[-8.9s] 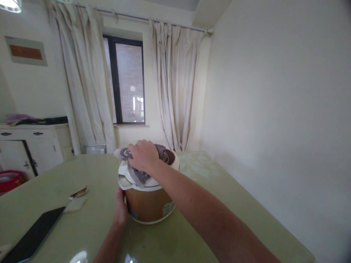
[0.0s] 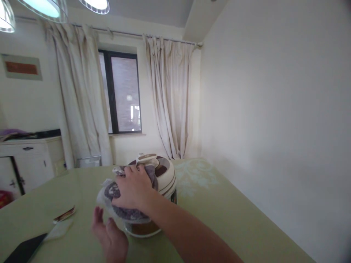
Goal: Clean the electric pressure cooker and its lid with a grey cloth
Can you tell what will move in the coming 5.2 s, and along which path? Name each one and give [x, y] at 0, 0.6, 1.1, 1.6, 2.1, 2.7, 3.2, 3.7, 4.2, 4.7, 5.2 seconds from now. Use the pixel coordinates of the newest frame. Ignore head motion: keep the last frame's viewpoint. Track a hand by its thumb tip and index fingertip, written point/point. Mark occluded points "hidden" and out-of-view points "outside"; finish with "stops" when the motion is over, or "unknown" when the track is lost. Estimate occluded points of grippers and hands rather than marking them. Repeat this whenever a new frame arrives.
grey patterned cloth: [125, 197] [122, 181] [156, 193] [128, 194] [131, 201] [168, 226] [157, 193] [145, 193] [134, 194] [156, 193] [172, 190]
left hand: [111, 215]/[98, 201] [126, 165]/[126, 165] [160, 210]/[169, 201] [130, 197]/[130, 184] [129, 191]/[126, 186] [180, 237]/[183, 230] [164, 197]/[166, 185] unknown
right hand: [109, 201]/[117, 183] [144, 154]/[142, 157] [141, 157]/[143, 157] [140, 158]/[148, 159] unknown

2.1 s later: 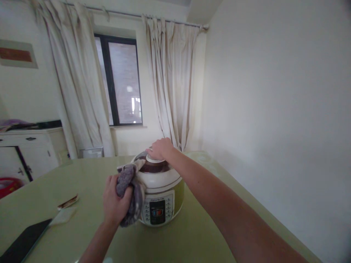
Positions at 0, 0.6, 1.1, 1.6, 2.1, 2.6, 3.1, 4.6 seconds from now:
grey patterned cloth: [131, 191] [167, 215] [157, 184] [145, 184] [133, 185] [156, 184] [172, 181] [169, 215]
left hand: [128, 182]/[126, 176] [179, 226]/[183, 219] [164, 188]/[166, 177] unknown

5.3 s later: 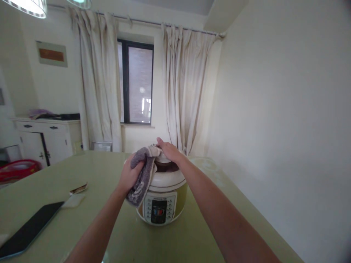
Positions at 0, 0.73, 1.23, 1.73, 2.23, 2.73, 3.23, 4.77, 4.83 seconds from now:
grey patterned cloth: [143, 172] [170, 196] [139, 165] [173, 189] [173, 200] [155, 196] [161, 210] [177, 186] [177, 184]
left hand: [144, 157]/[145, 154] [177, 205]/[186, 190] [143, 154]/[145, 155] [190, 173]/[188, 164] [185, 212]/[193, 207] [159, 206]/[155, 189] [159, 216]/[174, 209] [191, 174]/[193, 164] [191, 168]/[192, 160]
right hand: [156, 137]/[154, 147] [153, 140]/[152, 149] [150, 138]/[151, 145] [147, 144]/[154, 149] [148, 144]/[153, 150] [146, 147]/[154, 150] [146, 149]/[153, 150] [154, 148]/[153, 149] [155, 148]/[153, 149]

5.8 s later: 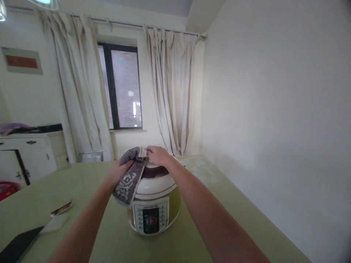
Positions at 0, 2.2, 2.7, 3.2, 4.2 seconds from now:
grey patterned cloth: [131, 175] [154, 162] [154, 170] [172, 169] [145, 214]
left hand: [132, 160]/[133, 161] [157, 149]/[155, 147] [163, 155]/[164, 152] [175, 167]/[175, 161] [141, 211]/[144, 198]

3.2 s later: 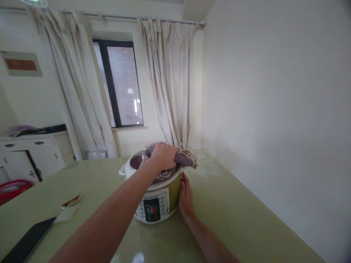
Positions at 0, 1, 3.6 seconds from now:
grey patterned cloth: [171, 162] [146, 204] [157, 195]
white and gold electric pressure cooker: [155, 187] [155, 183] [156, 179]
left hand: [174, 160]/[175, 154] [143, 201]/[146, 190] [155, 200]/[151, 180]
right hand: [183, 179]/[181, 170] [182, 184]/[179, 176] [184, 183]/[180, 177]

